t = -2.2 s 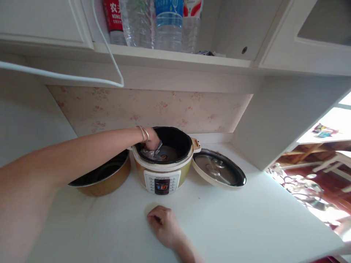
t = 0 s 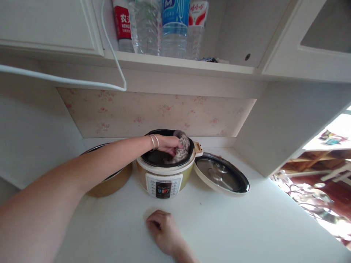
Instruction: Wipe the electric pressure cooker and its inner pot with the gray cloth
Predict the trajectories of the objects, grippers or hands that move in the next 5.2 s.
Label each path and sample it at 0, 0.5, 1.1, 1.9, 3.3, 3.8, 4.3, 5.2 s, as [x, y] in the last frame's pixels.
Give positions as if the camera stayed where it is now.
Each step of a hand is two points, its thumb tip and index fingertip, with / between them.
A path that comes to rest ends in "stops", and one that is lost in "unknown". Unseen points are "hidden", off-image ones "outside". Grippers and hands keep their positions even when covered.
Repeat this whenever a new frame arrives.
gray patterned cloth: [181, 148] [178, 155] [165, 147] hidden [190, 245] stops
gold inner pot with black lining: [108, 175] [108, 175] [108, 175] [108, 175] [94, 173] [66, 158] [147, 123] [165, 149]
left hand: [183, 150]/[184, 150] [163, 164]/[172, 166] [154, 133]/[162, 129] unknown
right hand: [151, 224]/[144, 228] [153, 221]/[147, 225] [151, 229]/[145, 232] outside [113, 172]/[116, 171] [100, 162]/[100, 158] [175, 127]/[172, 126] [187, 152]/[185, 152]

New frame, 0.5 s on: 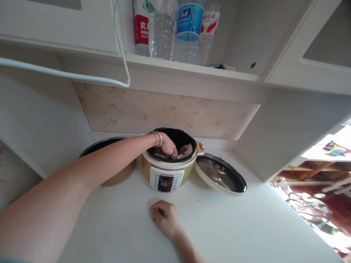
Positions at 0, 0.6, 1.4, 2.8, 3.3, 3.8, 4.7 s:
gray patterned cloth: [182, 152] [171, 143] hidden [188, 234] stops
gold inner pot with black lining: [110, 162] [110, 162] [110, 162] [106, 162] [88, 145] [160, 119] [170, 145]
left hand: [167, 159]/[175, 162] [161, 130]/[169, 127] unknown
right hand: [154, 210]/[149, 213] [153, 217]/[148, 219] [135, 257]/[128, 258] [121, 163]/[123, 163] [114, 151]/[113, 148] [183, 125]/[179, 124] [190, 150]/[188, 150]

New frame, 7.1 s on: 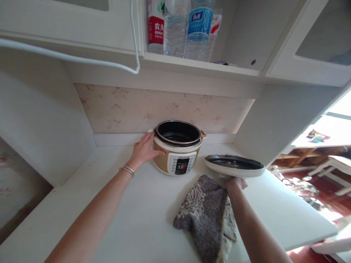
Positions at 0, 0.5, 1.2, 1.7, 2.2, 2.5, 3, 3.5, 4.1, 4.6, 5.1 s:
gray patterned cloth: [207, 216] [207, 216] [207, 216] [207, 216] [207, 216] [207, 216] [207, 216] [207, 216] [210, 210] [209, 198] [228, 144]
round cream and brown cooker lid: hidden hidden [223, 145] [179, 129] [174, 131] [174, 132] [175, 133] [174, 128] [186, 125] stops

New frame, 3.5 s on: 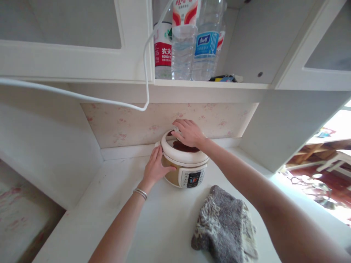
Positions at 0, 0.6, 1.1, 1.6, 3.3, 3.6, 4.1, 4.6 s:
gray patterned cloth: [225, 225] [225, 220] [222, 207] [238, 153] [175, 143] [172, 151] [168, 141] [167, 142]
round cream and brown cooker lid: [185, 145] [199, 143] stops
left hand: [174, 168]/[161, 146] [174, 167]/[162, 146] [175, 168]/[162, 146] [175, 168]/[163, 147] [181, 148]/[182, 139] [182, 142]/[176, 133] [184, 128]/[185, 123] [182, 126]/[182, 124]
right hand: [174, 134]/[174, 127] [207, 222]/[216, 207] [213, 204]/[210, 194] [245, 141]/[235, 137] unknown

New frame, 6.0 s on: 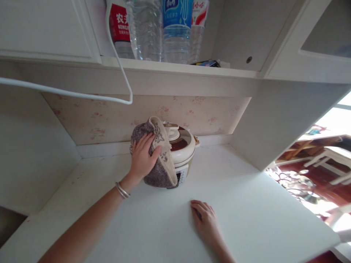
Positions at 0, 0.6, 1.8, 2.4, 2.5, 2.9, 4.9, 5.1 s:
gray patterned cloth: [155, 154] [156, 164] [185, 155] [191, 161] [190, 170] [202, 197] [228, 241] [226, 243]
round cream and brown cooker lid: [177, 141] [177, 141] [177, 141] [177, 141] [177, 141] [177, 141] [219, 137] [219, 138]
gold and white pressure cooker body: [179, 169] [179, 169] [179, 169] [179, 169] [179, 169] [179, 169] [216, 159] [214, 161]
left hand: [160, 148]/[156, 135] [166, 173]/[165, 161] [200, 166]/[200, 166] [205, 170]/[207, 172] [203, 181]/[205, 184] [217, 182]/[212, 181] [200, 156]/[199, 155] [202, 174]/[202, 177]
right hand: [194, 209]/[189, 207] [194, 209]/[189, 208] [195, 210]/[189, 208] [196, 210]/[189, 208] [196, 211]/[189, 209] [201, 221]/[196, 223] [228, 239]/[224, 226] [240, 225]/[234, 217]

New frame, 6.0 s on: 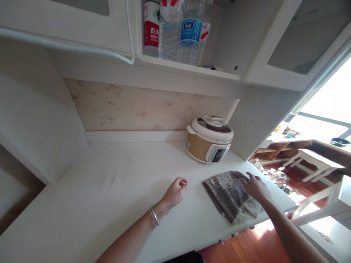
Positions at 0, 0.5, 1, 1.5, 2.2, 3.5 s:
left hand: [187, 182]/[187, 182] [155, 187]/[156, 188] [148, 187]/[150, 187] stops
right hand: [240, 175]/[245, 172] [177, 175]/[174, 175] [152, 179]/[148, 183] [152, 179]/[147, 182] [151, 180]/[147, 185] [151, 181]/[147, 185]

